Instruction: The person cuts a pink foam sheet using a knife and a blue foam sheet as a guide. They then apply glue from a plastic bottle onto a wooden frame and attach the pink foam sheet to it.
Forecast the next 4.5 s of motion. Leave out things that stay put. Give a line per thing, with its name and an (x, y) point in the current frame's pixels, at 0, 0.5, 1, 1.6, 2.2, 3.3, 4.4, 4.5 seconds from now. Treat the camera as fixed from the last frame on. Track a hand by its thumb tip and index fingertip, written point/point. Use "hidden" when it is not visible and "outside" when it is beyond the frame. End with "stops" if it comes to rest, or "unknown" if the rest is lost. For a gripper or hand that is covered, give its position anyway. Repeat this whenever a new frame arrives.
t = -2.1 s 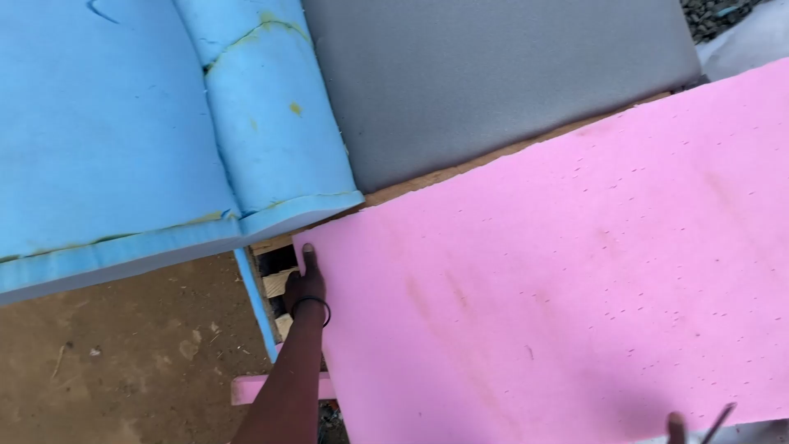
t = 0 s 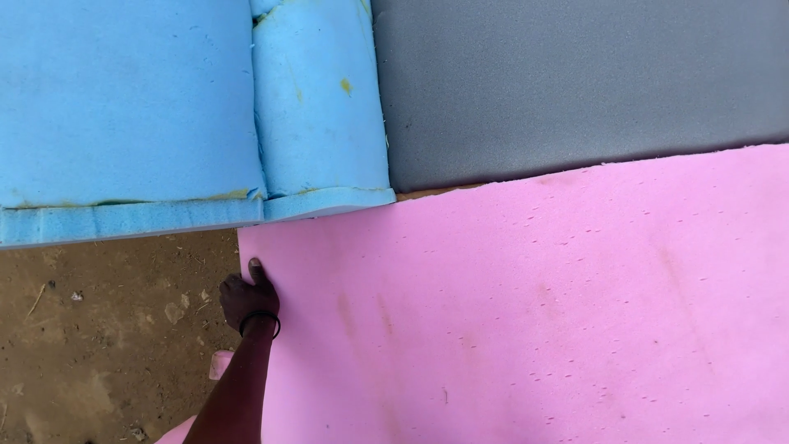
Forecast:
large pink foam sheet: (555, 321) (556, 322) (550, 312) (561, 317) (547, 313) (592, 287) (538, 315) (538, 315)
thin metal hacksaw blade: hidden hidden hidden (607, 324) (594, 320) (570, 251) (611, 266) (611, 266)
left hand: (253, 261)/(243, 282) (255, 260)/(249, 281) (253, 257)/(247, 276) (466, 228)/(439, 188) (459, 235)/(430, 201) (519, 217)/(503, 164) stops

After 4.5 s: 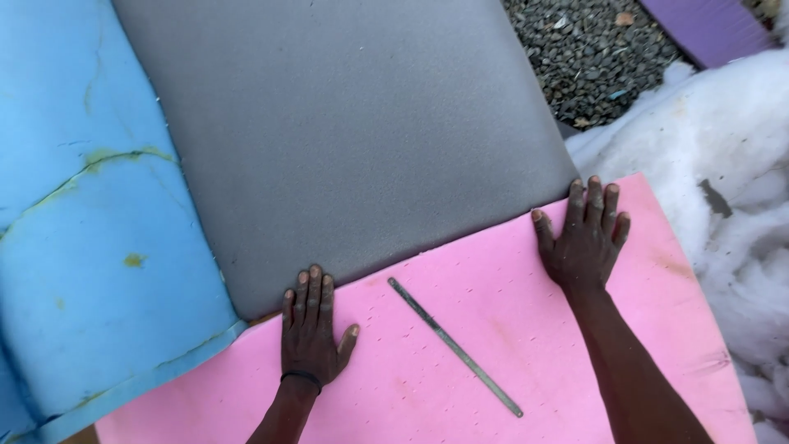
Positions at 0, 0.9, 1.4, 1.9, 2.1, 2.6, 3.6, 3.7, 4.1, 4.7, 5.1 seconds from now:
large pink foam sheet: (475, 358) (475, 358) (475, 358) (343, 402) (333, 412) (358, 405) (395, 416) stops
thin metal hacksaw blade: (455, 348) (455, 348) (455, 348) (455, 348) (455, 348) (455, 348) (455, 348) (455, 348) (450, 356) (452, 371) outside
left hand: (353, 325)/(325, 281) (356, 328)/(327, 283) (347, 331)/(317, 287) outside outside (144, 435)/outside (273, 393)/(228, 349) (282, 389)/(232, 346) (295, 381)/(250, 343) (297, 384)/(253, 334) (289, 386)/(240, 335)

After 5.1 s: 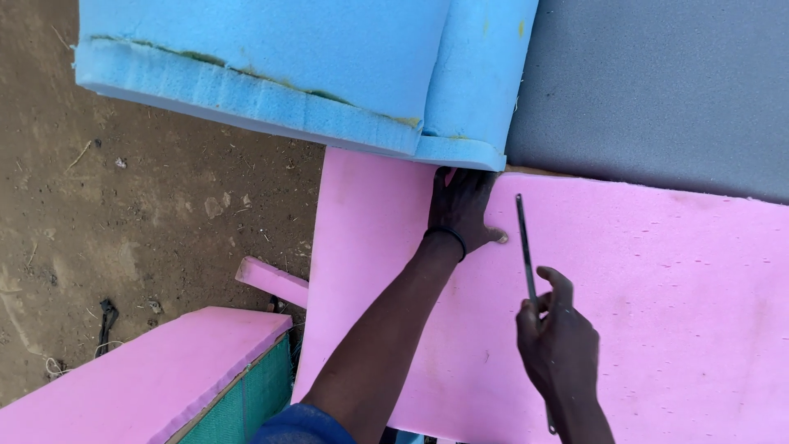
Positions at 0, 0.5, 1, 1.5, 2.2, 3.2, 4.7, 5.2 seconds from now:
thin metal hacksaw blade: (534, 308) (514, 297) (521, 299) (512, 278) (503, 263) (522, 255) (418, 181) (406, 170)
left hand: (508, 237)/(497, 166) (491, 195)/(493, 169) (487, 195)/(492, 165) (502, 187)/(494, 170) (499, 190)/(498, 169) (495, 195)/(499, 181) (415, 242)/(359, 181) (417, 239)/(358, 179)
right hand: (530, 304)/(544, 272) (514, 292)/(512, 246) (517, 295)/(520, 253) (507, 275)/(506, 238) (498, 253)/(503, 219) (502, 224)/(509, 209) (443, 187)/(436, 180) (415, 178)/(406, 160)

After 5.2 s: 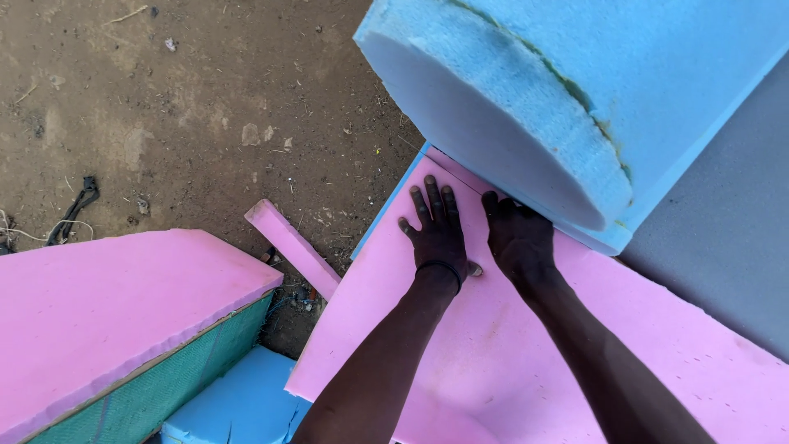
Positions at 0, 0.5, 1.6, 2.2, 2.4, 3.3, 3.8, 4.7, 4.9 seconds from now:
large pink foam sheet: (549, 364) (549, 364) (549, 364) (549, 364) (549, 364) (549, 364) (598, 387) (701, 407) (721, 430)
thin metal hacksaw blade: (496, 201) (516, 208) (574, 235) (596, 262) (636, 297) (679, 328) (761, 396) outside outside
left hand: (479, 272)/(448, 189) (478, 274)/(447, 189) (480, 272)/(449, 188) (478, 273)/(449, 188) (482, 275)/(445, 188) (479, 275)/(442, 188) (466, 180)/(422, 139) (435, 253)/(435, 221) (433, 244)/(438, 205)
right hand: (501, 212)/(498, 190) (518, 225)/(517, 207) (569, 265)/(574, 255) (592, 288)/(588, 262) (658, 313)/(638, 295) (712, 355)/(683, 326) (737, 422)/(733, 399) (450, 264)/(487, 189) (448, 248)/(458, 225)

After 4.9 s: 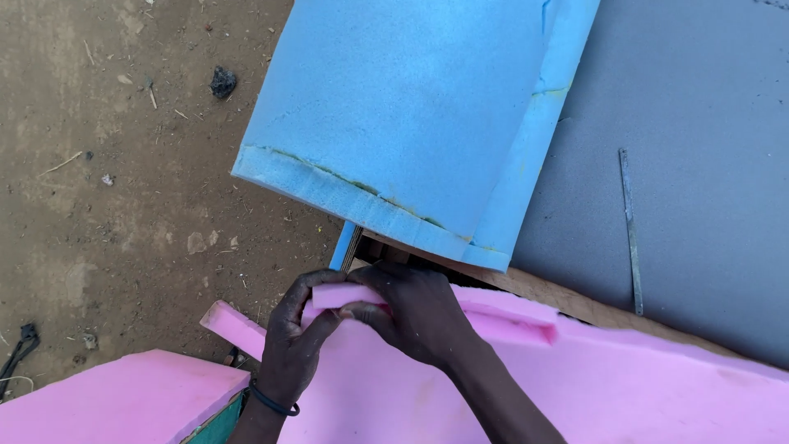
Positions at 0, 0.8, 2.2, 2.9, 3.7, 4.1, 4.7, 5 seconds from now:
large pink foam sheet: (555, 395) (576, 407) (563, 413) (541, 387) (542, 394) (572, 406) stops
thin metal hacksaw blade: (631, 232) (631, 232) (631, 232) (631, 232) (631, 232) (631, 232) (624, 171) (606, 131)
narrow pink foam strip: (434, 300) outside (763, 227) stops
left hand: (339, 308)/(338, 275) (347, 239)/(320, 237) (462, 293)/(456, 294) (347, 279)/(317, 292) (348, 270)/(312, 271) (550, 343)/(548, 302) (564, 320)/(564, 281) (569, 318)/(592, 298)
right hand: (343, 309)/(357, 287) (762, 177)/outside (521, 311)/(533, 288) (497, 271)/(510, 258) (488, 274)/(512, 255) (568, 269)/(584, 256) (644, 158)/(658, 163) (624, 327)/(641, 304)

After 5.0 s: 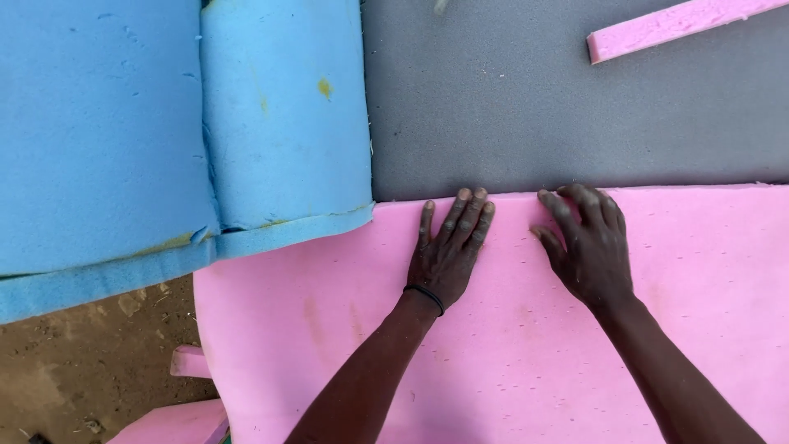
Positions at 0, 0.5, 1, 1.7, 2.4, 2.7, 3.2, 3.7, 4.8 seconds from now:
large pink foam sheet: (518, 327) (526, 328) (554, 319) (562, 320) (578, 299) (573, 310) (559, 315) stops
left hand: (482, 238)/(492, 207) (480, 235)/(498, 205) (505, 243)/(500, 200) (506, 243)/(500, 199) (497, 244)/(488, 200) (493, 248)/(487, 205) (631, 266)/(622, 204) (622, 265)/(619, 203) (612, 269)/(614, 204)
right hand: (536, 226)/(545, 192) (520, 215)/(531, 200) (643, 207)/(663, 181) (766, 228)/outside outside (770, 164)/outside (768, 190)/outside (747, 285)/outside (775, 190)/outside

